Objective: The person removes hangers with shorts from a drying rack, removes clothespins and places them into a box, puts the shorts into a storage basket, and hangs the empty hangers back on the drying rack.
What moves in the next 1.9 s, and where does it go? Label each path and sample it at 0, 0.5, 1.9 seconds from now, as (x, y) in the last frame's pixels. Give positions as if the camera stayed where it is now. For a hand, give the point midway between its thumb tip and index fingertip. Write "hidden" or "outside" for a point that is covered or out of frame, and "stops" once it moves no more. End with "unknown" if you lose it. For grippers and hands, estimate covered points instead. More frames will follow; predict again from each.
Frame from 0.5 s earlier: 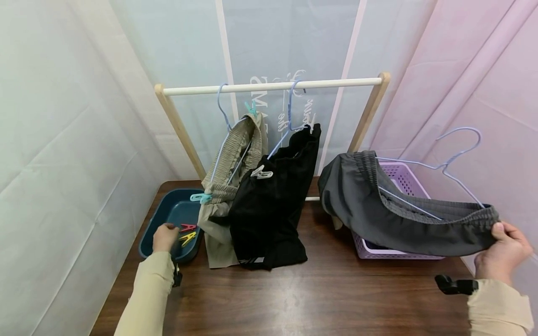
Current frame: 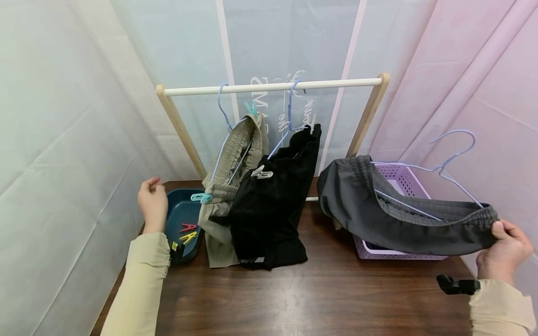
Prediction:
dark gray shorts: hidden (397, 220) (386, 221)
blue wire hanger: hidden (427, 190) (381, 197)
left hand: (158, 182) (189, 148) (319, 200)

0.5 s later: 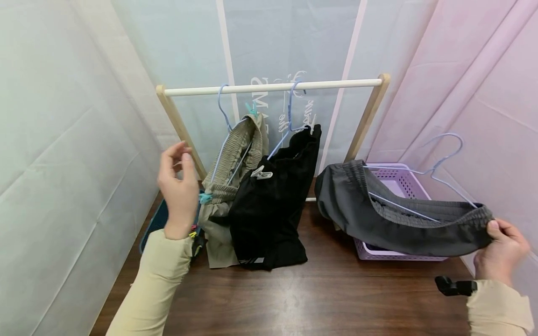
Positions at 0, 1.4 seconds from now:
dark gray shorts: (397, 221) (386, 222)
blue wire hanger: (427, 190) (381, 198)
left hand: (188, 148) (319, 201)
right hand: (499, 218) (469, 200)

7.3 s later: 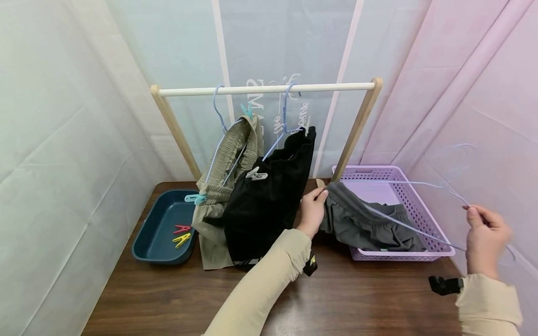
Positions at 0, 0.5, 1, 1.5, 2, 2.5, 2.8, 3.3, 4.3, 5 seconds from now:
blue wire hanger: (433, 203) (464, 202) (451, 195) (418, 189) (397, 185) (390, 178) (393, 177) (392, 164) (380, 142) (371, 141)
left hand: (333, 189) (340, 192) (387, 217) (386, 234) (388, 245) (371, 228) (358, 213) (345, 183) (153, 116) (186, 134)
right hand: (476, 206) (502, 210) (491, 200) (458, 189) (437, 179) (428, 172) (431, 168) (436, 156) (426, 122) (408, 122)

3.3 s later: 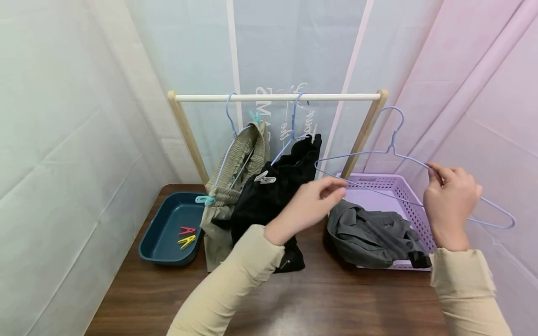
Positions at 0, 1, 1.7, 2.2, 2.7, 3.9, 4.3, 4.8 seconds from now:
blue wire hanger: (397, 172) (383, 149) (374, 148) (367, 151) (369, 156) (366, 161) stops
left hand: (351, 188) (168, 120) (197, 138) (196, 143) stops
right hand: (439, 165) (429, 131) (412, 131) (407, 136) (407, 146) unknown

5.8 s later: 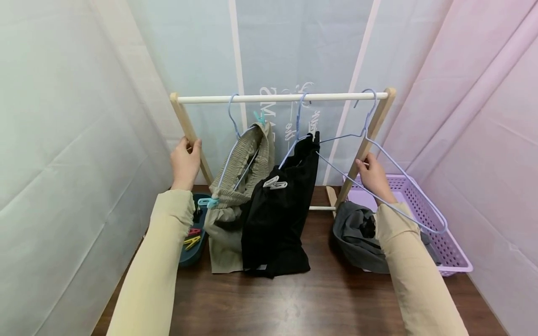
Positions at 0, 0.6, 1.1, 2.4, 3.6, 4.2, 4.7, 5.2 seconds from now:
black shorts: (280, 210) (280, 210) (280, 210) (283, 205) (287, 219) (290, 229) (298, 228) (314, 230)
blue wire hanger: (297, 140) (297, 140) (297, 140) (292, 136) (286, 165) (295, 184) (308, 191) (318, 202)
white clothespin: (277, 184) (277, 184) (277, 184) (269, 183) (248, 223) (252, 236) (257, 242) (257, 245)
white clothespin: (314, 132) (314, 132) (314, 132) (312, 118) (315, 142) (325, 162) (349, 164) (373, 178)
left hand: (198, 138) (196, 128) (276, 168) (279, 180) (261, 217) (265, 231) (270, 236) (275, 242)
right hand: (364, 159) (365, 160) (366, 161) (365, 159) (382, 168) (457, 219) (468, 247) unknown

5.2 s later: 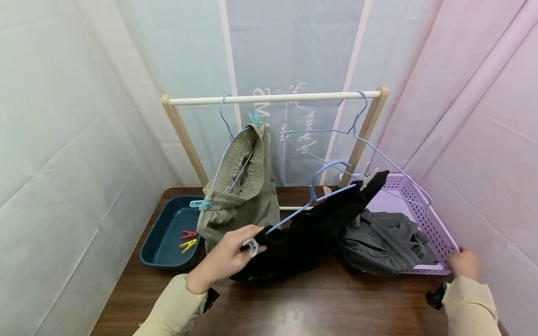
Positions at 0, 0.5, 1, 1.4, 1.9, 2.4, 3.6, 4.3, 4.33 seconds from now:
black shorts: (309, 231) (320, 229) (360, 210) (393, 194) (434, 155) (463, 144) (397, 214) (386, 227) (386, 227)
blue wire hanger: (313, 202) (329, 193) (372, 161) (411, 130) (456, 72) (489, 53) (424, 184) (396, 207) (396, 207)
purple plastic basket: (400, 222) (402, 222) (403, 225) (412, 229) (415, 234) (412, 233) (399, 222) stops
white clothespin: (251, 246) (265, 237) (301, 210) (332, 186) (369, 154) (404, 154) (397, 245) (375, 253) (375, 254)
white clothespin: (367, 177) (387, 168) (440, 137) (486, 104) outside hidden (438, 146) (406, 179) (406, 179)
left hand: (268, 243) (285, 235) (323, 206) (354, 183) (388, 146) (424, 137) (405, 234) (379, 247) (379, 247)

